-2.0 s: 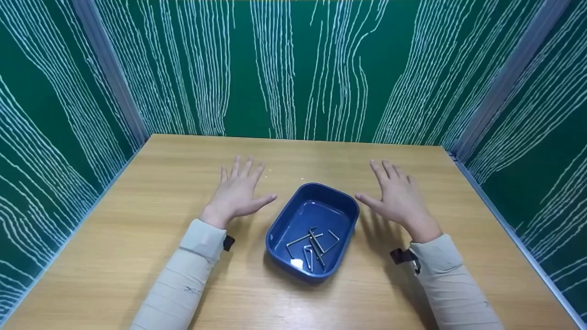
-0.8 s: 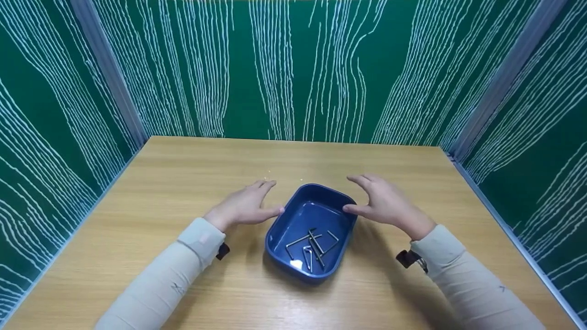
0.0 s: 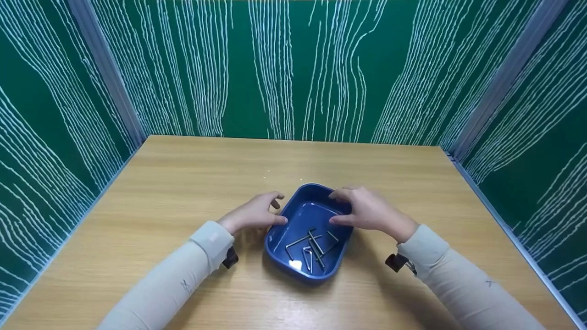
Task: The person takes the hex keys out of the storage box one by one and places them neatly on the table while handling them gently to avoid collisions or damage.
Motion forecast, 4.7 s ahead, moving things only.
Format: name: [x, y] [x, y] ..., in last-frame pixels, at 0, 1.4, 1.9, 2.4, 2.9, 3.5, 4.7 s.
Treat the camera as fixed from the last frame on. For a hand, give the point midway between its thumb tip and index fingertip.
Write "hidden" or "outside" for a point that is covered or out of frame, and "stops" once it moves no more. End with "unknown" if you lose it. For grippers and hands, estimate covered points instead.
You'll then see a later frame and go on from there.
brass-colored L-shaped hex key: [316, 241] [316, 241] [316, 241] [316, 243] [314, 239] [329, 236] [336, 199]
right hand: [342, 207] [324, 231] [324, 235] [324, 236] [325, 237] [331, 225] [349, 200]

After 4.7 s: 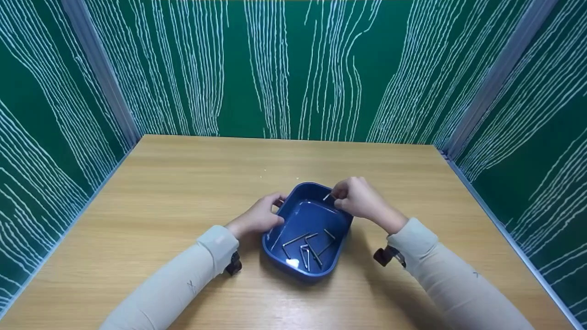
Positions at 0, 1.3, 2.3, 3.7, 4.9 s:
brass-colored L-shaped hex key: [333, 197] [362, 187] [376, 188] [399, 187] [413, 193]
right hand: [346, 198] [373, 186] [385, 188] [411, 187] [424, 197]

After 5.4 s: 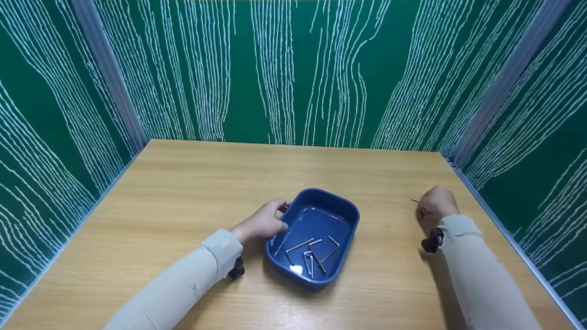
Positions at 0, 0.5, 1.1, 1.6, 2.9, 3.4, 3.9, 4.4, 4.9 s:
right hand: [430, 207] [433, 194] [425, 184] [409, 180] [360, 191] [338, 207] [321, 223] [312, 236] [310, 242]

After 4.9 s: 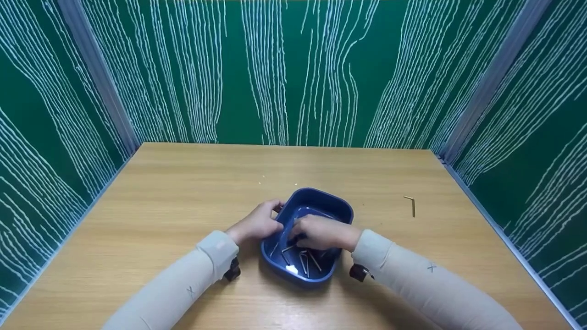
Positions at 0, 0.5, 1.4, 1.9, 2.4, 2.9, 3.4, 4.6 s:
long metal L-shaped hex key: [292, 247] [292, 247] [299, 239] [309, 220] [326, 191] [347, 179] [359, 176] [388, 178]
right hand: [305, 241] [305, 247] [315, 237] [326, 219] [343, 194] [362, 182] [374, 180] [399, 181]

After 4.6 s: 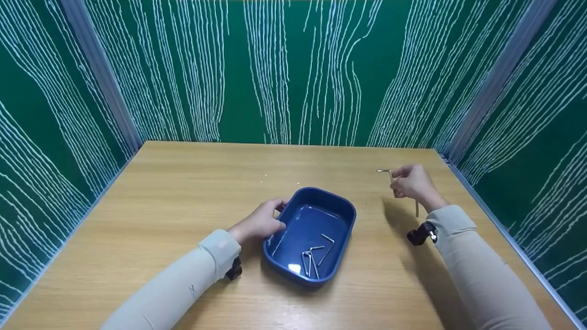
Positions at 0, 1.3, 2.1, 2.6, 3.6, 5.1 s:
long metal L-shaped hex key: [392, 178] [403, 194] [405, 200] [403, 200] [404, 205] [404, 205]
right hand: [403, 180] [415, 199] [416, 208] [415, 204] [400, 178] [366, 183]

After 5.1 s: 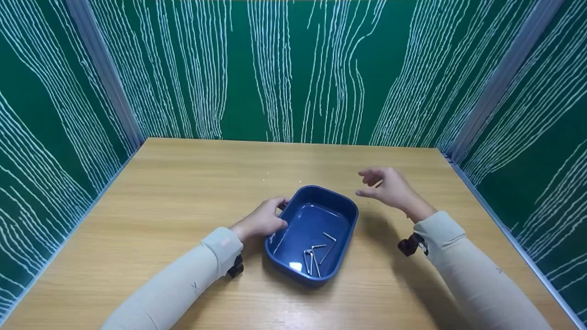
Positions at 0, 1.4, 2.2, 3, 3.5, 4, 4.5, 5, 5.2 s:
right hand: [369, 181] [341, 212] [337, 228] [339, 233] [334, 227] [327, 227] [333, 231] [330, 229] [329, 227]

